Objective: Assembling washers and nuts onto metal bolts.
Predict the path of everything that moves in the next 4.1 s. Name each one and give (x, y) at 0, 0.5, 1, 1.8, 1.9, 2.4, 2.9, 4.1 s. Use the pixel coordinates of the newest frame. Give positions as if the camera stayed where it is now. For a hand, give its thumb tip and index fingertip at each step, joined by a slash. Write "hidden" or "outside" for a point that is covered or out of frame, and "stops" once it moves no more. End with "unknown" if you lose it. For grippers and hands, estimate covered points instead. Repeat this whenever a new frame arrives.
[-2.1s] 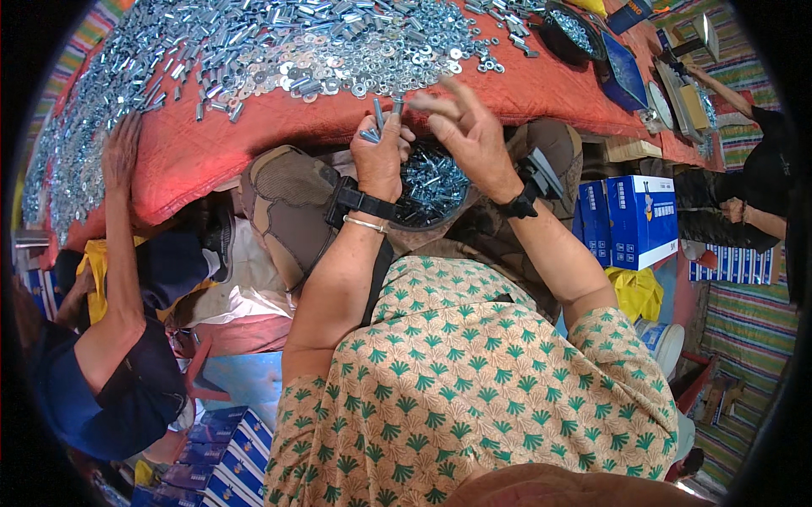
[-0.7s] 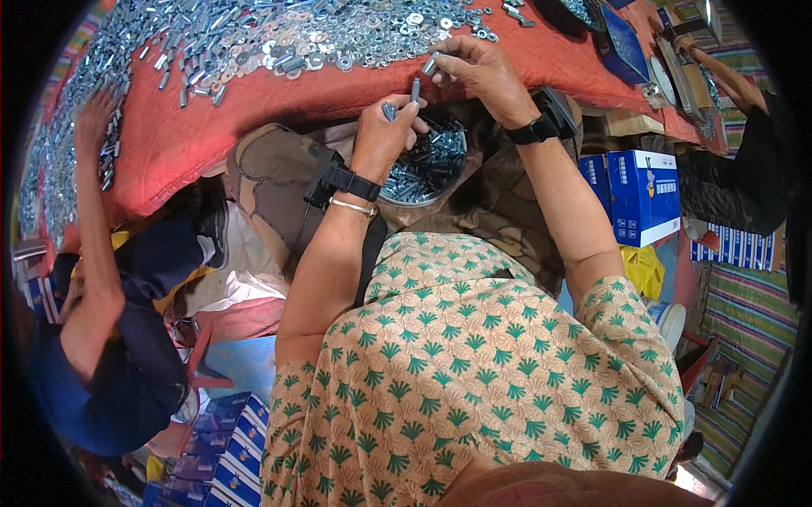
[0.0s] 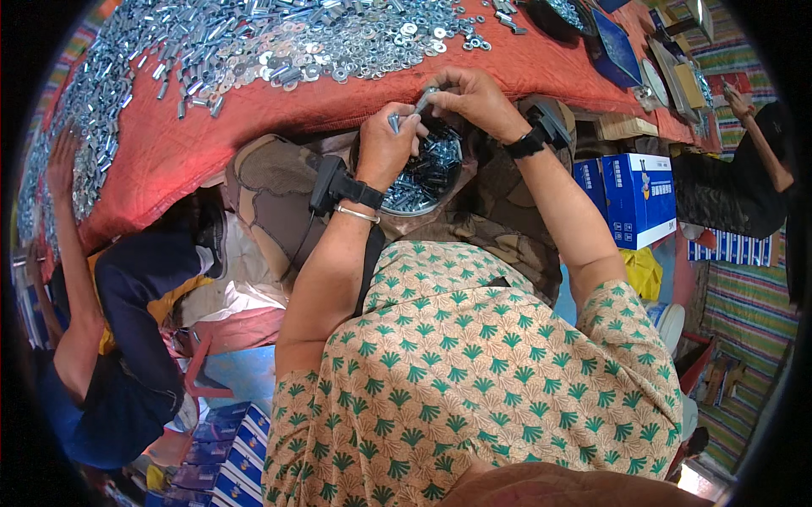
metal bolt: (419, 106) (407, 91) (416, 88) (418, 88) (416, 87) (418, 90) (416, 93) (427, 95)
metal bolt: (395, 122) (378, 113) (387, 110) (388, 112) (388, 112) (390, 113) stops
metal bolt: (392, 124) (371, 114) (381, 111) (382, 113) (381, 114) (384, 114) stops
metal sleeve: (424, 100) (405, 94) (415, 92) (416, 92) (414, 92) (417, 95) (415, 97) (425, 99)
left hand: (418, 118)/(420, 114) (403, 101)/(407, 107) (414, 97)/(419, 104) (415, 99)/(419, 105) (415, 101)/(419, 107) (416, 102)/(420, 108) (415, 101)/(416, 108) (421, 105)/(423, 108)
right hand: (431, 97)/(425, 92) (440, 53)/(439, 53) (437, 53)/(441, 53) (428, 53)/(430, 47) (430, 51)/(434, 47) (430, 80)/(434, 73) (429, 81)/(432, 69) (437, 85)/(424, 75)

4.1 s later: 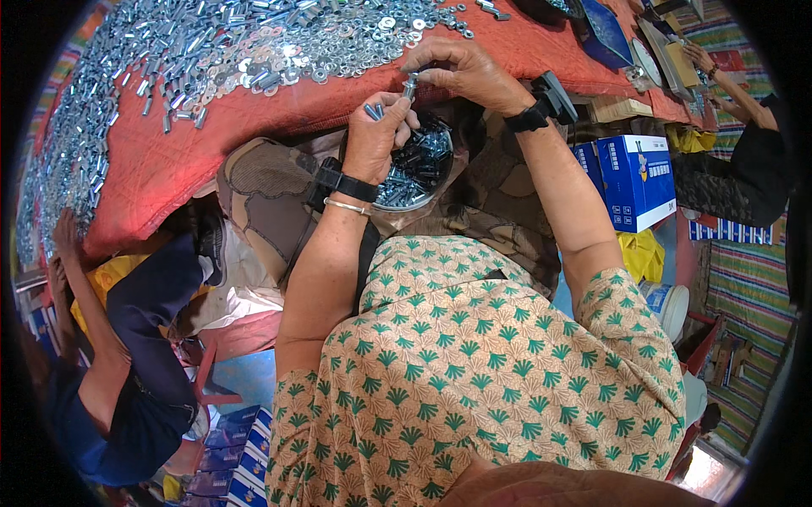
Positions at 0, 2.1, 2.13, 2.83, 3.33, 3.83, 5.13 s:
metal bolt: (410, 89) (373, 92) (375, 92) hidden hidden hidden hidden
metal bolt: (378, 110) (350, 122) (351, 121) (381, 110) (383, 99) (406, 115) (402, 96)
metal bolt: (372, 113) (344, 125) (344, 124) (375, 116) (376, 107) (388, 120) (379, 106)
metal sleeve: (409, 93) (372, 98) (374, 97) hidden hidden hidden hidden
metal sleeve: hidden hidden hidden hidden (398, 44) (409, 110) (402, 99)
small metal nut: (414, 76) (372, 81) (376, 80) hidden hidden hidden hidden
left hand: (405, 99)/(408, 102) (374, 105)/(374, 107) (375, 104)/(376, 106) (391, 119)/(396, 108) (395, 109)/(398, 100) (404, 124)/(407, 115) (400, 105)/(408, 106)
right hand: (419, 78)/(405, 68) (400, 123)/(412, 70) (406, 112)/(419, 64) outside (399, 48)/(387, 39) (421, 114)/(408, 101) (422, 43)/(420, 36)

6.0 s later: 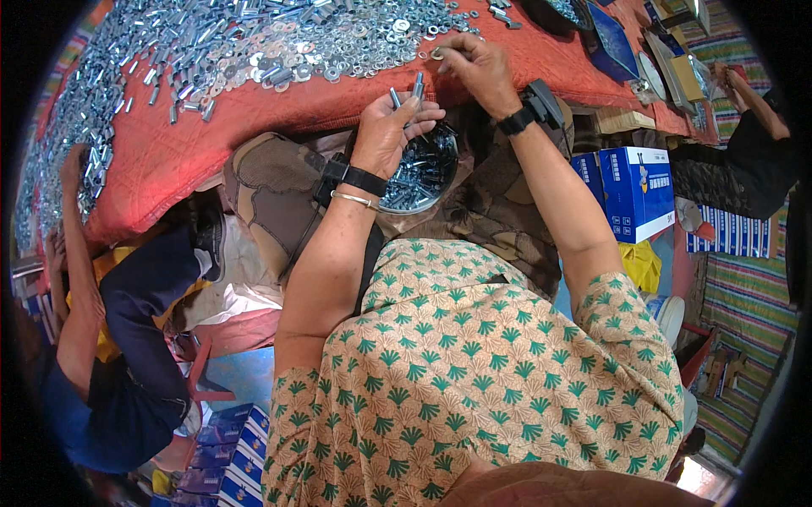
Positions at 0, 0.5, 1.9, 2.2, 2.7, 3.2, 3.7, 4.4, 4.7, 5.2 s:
metal bolt: (417, 87) (413, 86) (409, 89) (411, 82) (421, 95) (418, 93) (407, 92) (389, 87) hidden hidden
metal bolt: (395, 99) (388, 98) (385, 105) (385, 98) (393, 104) (391, 104) (382, 104) (364, 106) (371, 108) (385, 95)
metal sleeve: (417, 91) (412, 90) (408, 93) (409, 87) (419, 99) (417, 97) (407, 95) (388, 91) hidden hidden
flat metal washer: (436, 53) (422, 54) (409, 88) (411, 81) (421, 92) (419, 90) (409, 89) (389, 86) hidden hidden
small metal nut: hidden hidden hidden (421, 53) (424, 80) (422, 81) (410, 80) (390, 77) hidden hidden
left hand: (415, 99)/(423, 100) (412, 97)/(418, 95) (407, 99)/(412, 100) (407, 93)/(414, 94) (416, 104)/(420, 102) (415, 103)/(418, 101) (403, 100)/(407, 97) (389, 99)/(390, 95) (389, 106)/(392, 101) (391, 98)/(403, 89)
right hand: (443, 53)/(441, 52) (429, 55)/(429, 47) (430, 38)/(439, 31) (431, 51)/(424, 41) (425, 85)/(424, 86) (427, 80)/(426, 86) (413, 88)/(407, 66) (434, 85)/(451, 50) (430, 29)/(435, 6) (347, 8)/outside

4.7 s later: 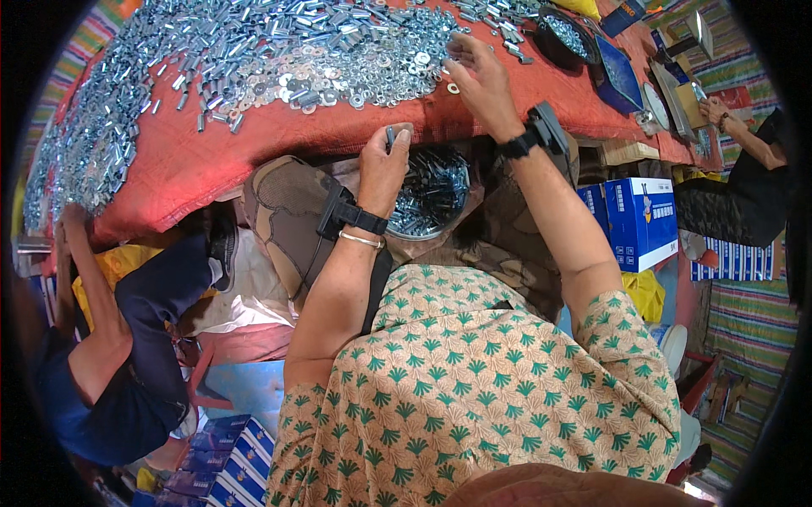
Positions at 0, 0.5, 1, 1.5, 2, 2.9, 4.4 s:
metal bolt: (391, 136) (404, 124) (410, 113) (428, 131) (438, 137) (433, 121) (421, 114)
metal sleeve: hidden hidden (420, 83) (435, 118) (441, 132) (432, 127) (419, 120)
left hand: (407, 134)/(411, 130) (410, 127)/(422, 119) (413, 124)/(421, 123) (429, 143)/(431, 144) (435, 146)/(439, 144) (430, 134)/(431, 138) (420, 128)/(420, 130)
right hand: (449, 63)/(454, 40) (371, 37)/(376, 26) (423, 81)/(416, 75) (443, 113)/(437, 108) (448, 133)/(441, 127) (448, 97)/(448, 99) (441, 78)/(441, 72)

